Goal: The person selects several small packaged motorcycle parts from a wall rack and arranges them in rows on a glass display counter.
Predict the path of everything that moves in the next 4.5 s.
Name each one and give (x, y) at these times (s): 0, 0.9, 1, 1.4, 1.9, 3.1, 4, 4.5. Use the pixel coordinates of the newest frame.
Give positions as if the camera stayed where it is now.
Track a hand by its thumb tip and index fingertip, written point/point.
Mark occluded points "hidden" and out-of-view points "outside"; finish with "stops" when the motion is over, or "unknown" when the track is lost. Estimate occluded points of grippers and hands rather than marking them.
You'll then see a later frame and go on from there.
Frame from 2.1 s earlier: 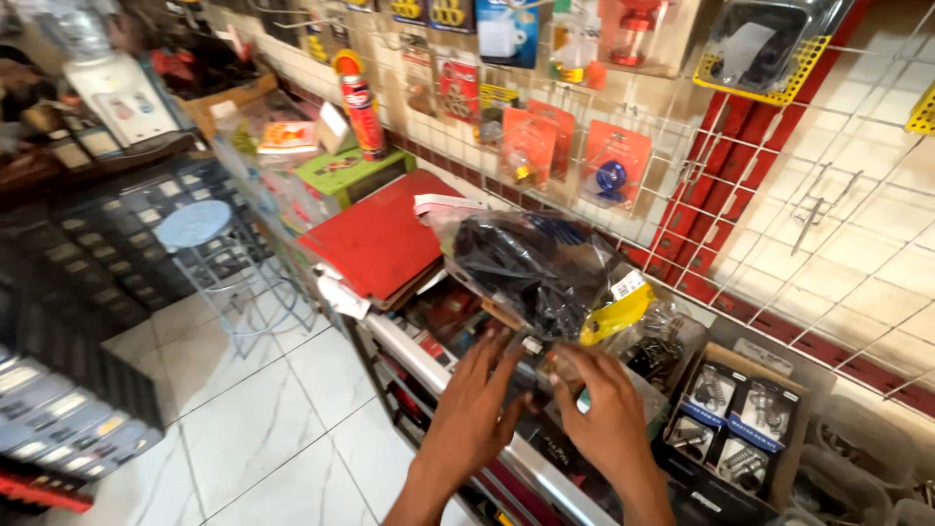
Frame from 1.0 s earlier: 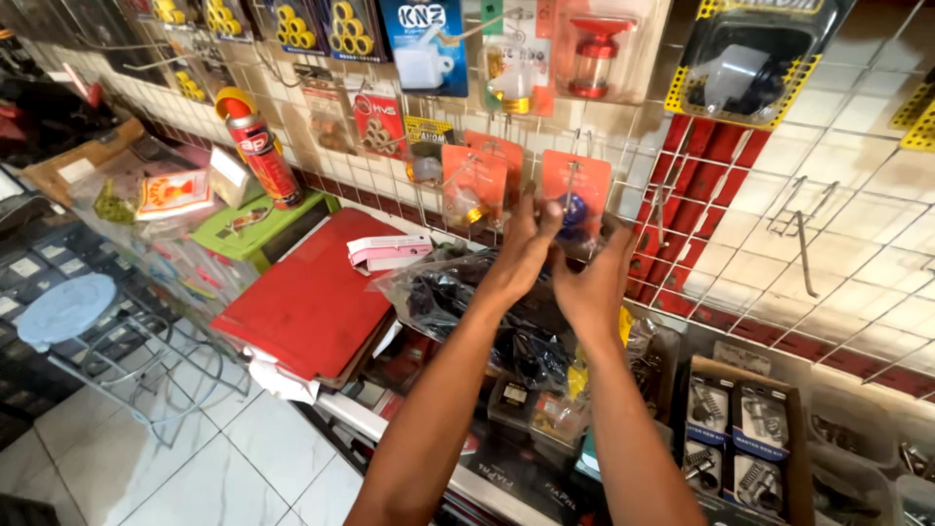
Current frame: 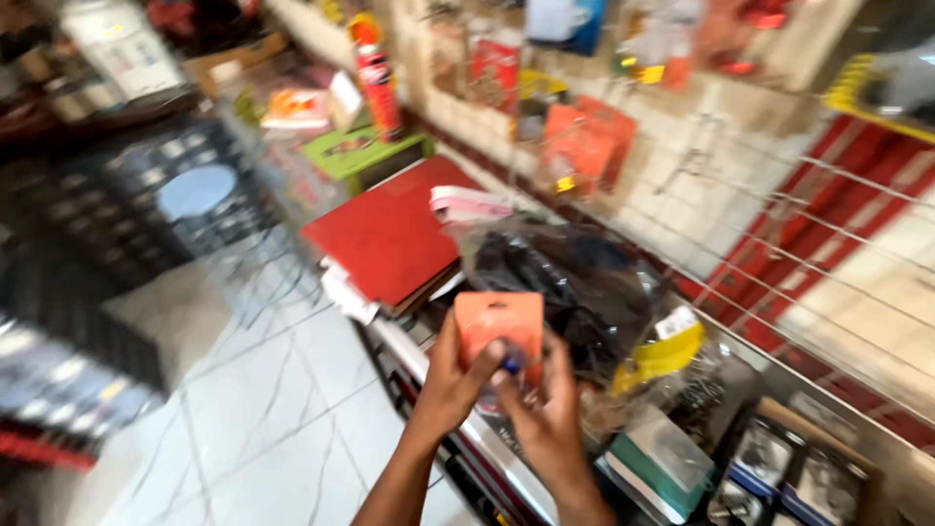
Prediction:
orange blister pack with blue part: (500, 345) outside outside outside hidden hidden hidden hidden
left hand: (501, 343)/(490, 301) outside outside outside unknown
right hand: (500, 373)/(523, 330) outside outside outside unknown

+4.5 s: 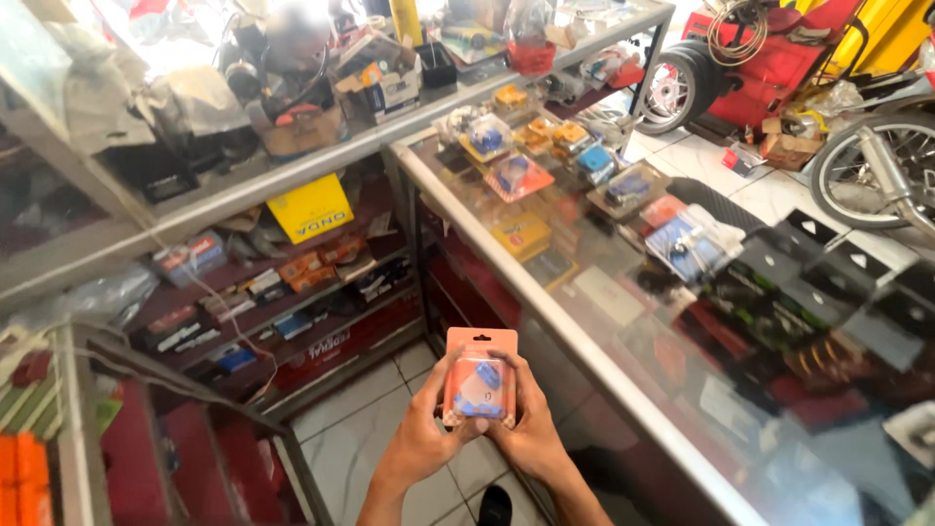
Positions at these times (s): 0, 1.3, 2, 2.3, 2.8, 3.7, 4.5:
orange blister pack with blue part: (481, 378) (497, 188) (474, 147) (506, 148) (510, 136) stops
left hand: (492, 423)/(461, 346) (483, 250)/(503, 162) (468, 196)/(490, 127) (467, 170)/(486, 121) (474, 177)/(483, 162) (477, 186)/(483, 170) (502, 249)/(516, 233)
right hand: (468, 417)/(489, 353) (490, 229)/(516, 196) (468, 188)/(512, 165) (498, 179)/(538, 169) (508, 150)/(544, 149) (510, 157)/(550, 144) (519, 266)/(555, 258)

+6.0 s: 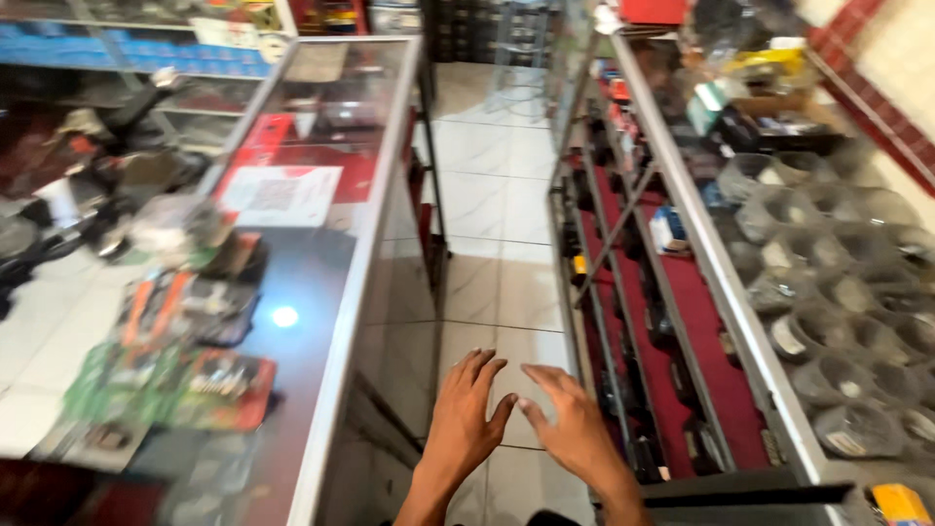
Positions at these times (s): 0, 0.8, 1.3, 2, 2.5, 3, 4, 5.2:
left hand: (511, 397)/(501, 360) (566, 245)/(563, 219) (595, 179)/(592, 155) (589, 99)/(591, 75) (597, 67)/(600, 46) (625, 23)/(630, 2) outside outside
right hand: (521, 400)/(524, 364) (573, 245)/(583, 222) (606, 182)/(615, 168) (601, 105)/(612, 89) (616, 72)/(628, 64) (637, 24)/(647, 11) outside outside

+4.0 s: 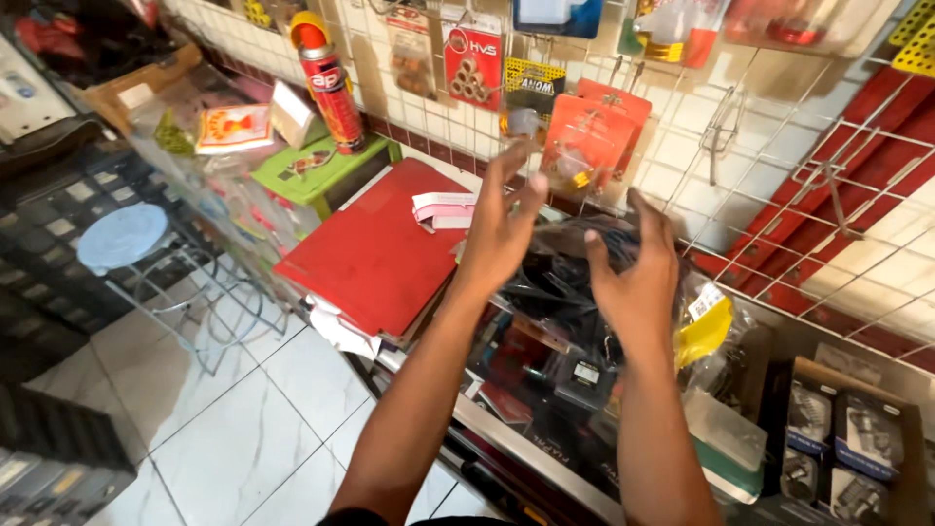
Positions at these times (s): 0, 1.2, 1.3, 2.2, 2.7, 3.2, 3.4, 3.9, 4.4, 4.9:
orange blister pack with gold part: (581, 148) (549, 168) (550, 168) (542, 184) (490, 320) (446, 500) outside outside outside hidden
left hand: (538, 183)/(529, 153) (552, 122)/(549, 122) (553, 121)/(555, 128) (543, 153)/(529, 120) (503, 334)/(482, 290) outside/(441, 484) outside outside unknown
right hand: (594, 233)/(634, 187) (521, 211)/(589, 155) (523, 214)/(589, 156) (525, 240)/(588, 172) (503, 356)/(520, 292) outside/(465, 460) outside outside unknown

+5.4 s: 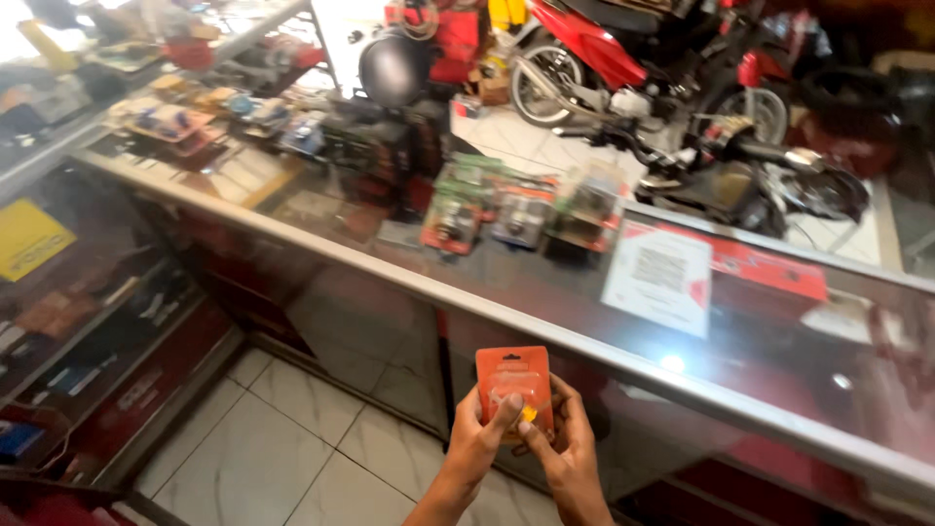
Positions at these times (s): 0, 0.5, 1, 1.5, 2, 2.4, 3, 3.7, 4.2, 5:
orange blister pack with gold part: (514, 393) (335, 332) (208, 317) (146, 257) (156, 195) (180, 174) (197, 153) (240, 147) stops
left hand: (515, 394)/(517, 382) (288, 331)/(301, 323) (146, 306)/(172, 303) (91, 234)/(113, 236) (105, 166)/(122, 172) (130, 143)/(135, 146) (137, 124)/(137, 113) (149, 129)/(153, 120) (148, 128)/(154, 117) (162, 133)/(166, 122)
right hand: (522, 423)/(542, 374) (303, 345)/(327, 304) (161, 319)/(186, 283) (102, 242)/(121, 215) (110, 181)/(140, 142) (128, 167)/(150, 137) (150, 142)/(166, 117) (190, 139)/(217, 114) (187, 135)/(215, 103) (177, 144)/(194, 124)

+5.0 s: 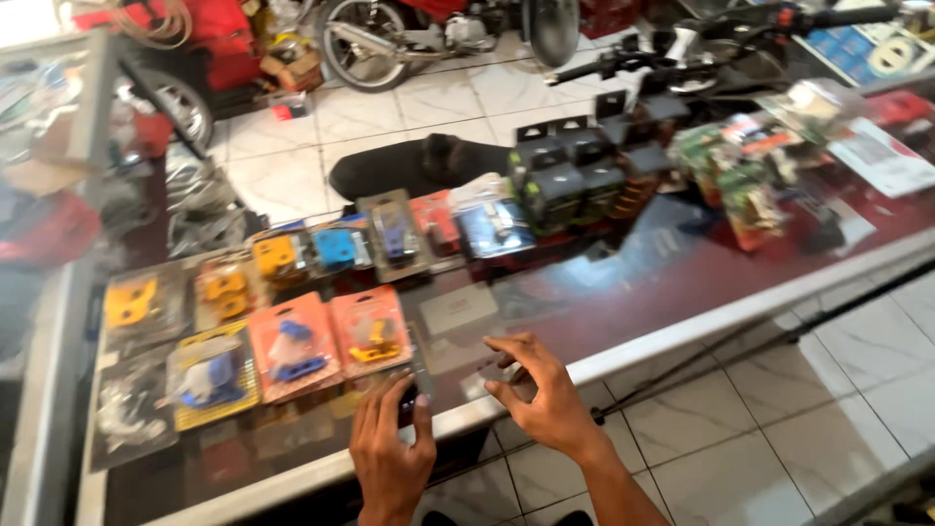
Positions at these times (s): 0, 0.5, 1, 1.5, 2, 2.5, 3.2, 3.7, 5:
left hand: (418, 399)/(407, 378) (686, 384)/(685, 356) outside outside outside outside outside outside outside
right hand: (488, 387)/(483, 341) (731, 397)/(730, 359) outside outside outside outside outside outside outside

